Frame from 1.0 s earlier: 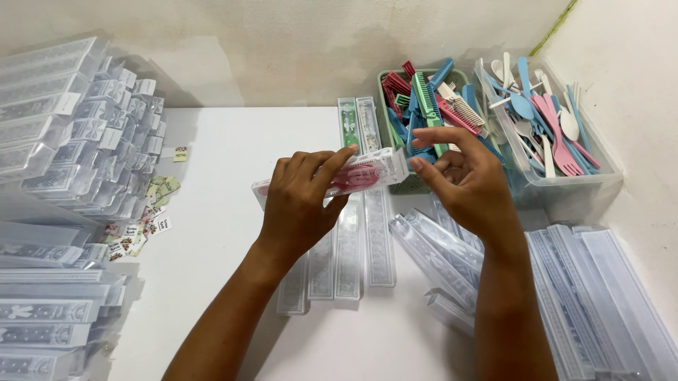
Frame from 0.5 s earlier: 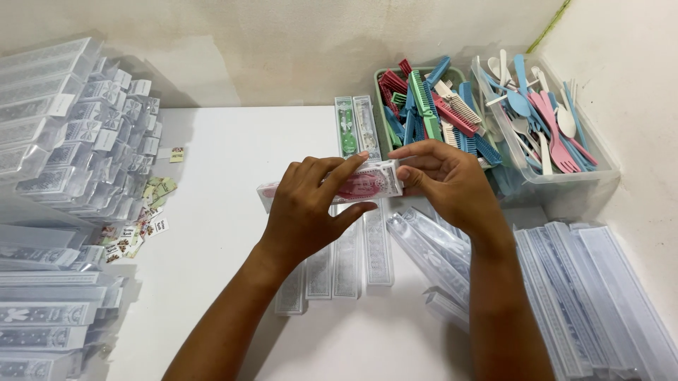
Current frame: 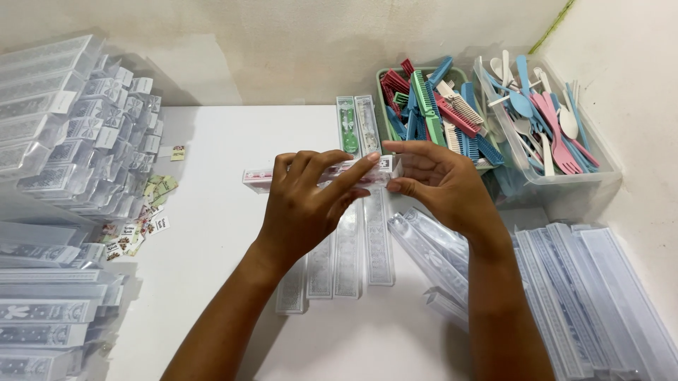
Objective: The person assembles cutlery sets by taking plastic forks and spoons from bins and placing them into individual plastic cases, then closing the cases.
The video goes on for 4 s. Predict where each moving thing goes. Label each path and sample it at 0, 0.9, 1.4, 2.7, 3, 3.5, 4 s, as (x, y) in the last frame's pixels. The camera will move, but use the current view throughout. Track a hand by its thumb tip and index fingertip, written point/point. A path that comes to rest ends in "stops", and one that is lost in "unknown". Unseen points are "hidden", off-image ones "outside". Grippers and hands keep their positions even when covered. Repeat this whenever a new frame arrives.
clear plastic case with pink cutlery: (322, 174) (322, 168) (327, 167) (307, 164) (305, 162) (321, 142) (349, 101)
left hand: (367, 196)/(374, 156) (333, 174)/(370, 154) (338, 174)/(366, 157) (336, 169)/(340, 141) (334, 169)/(349, 149) (346, 173)/(355, 153) (361, 180)/(346, 141)
right hand: (390, 187)/(387, 150) (403, 168)/(403, 153) (408, 164)/(416, 151) (393, 167)/(410, 149) (390, 170)/(390, 164) (390, 176)/(379, 161) (378, 163)/(380, 155)

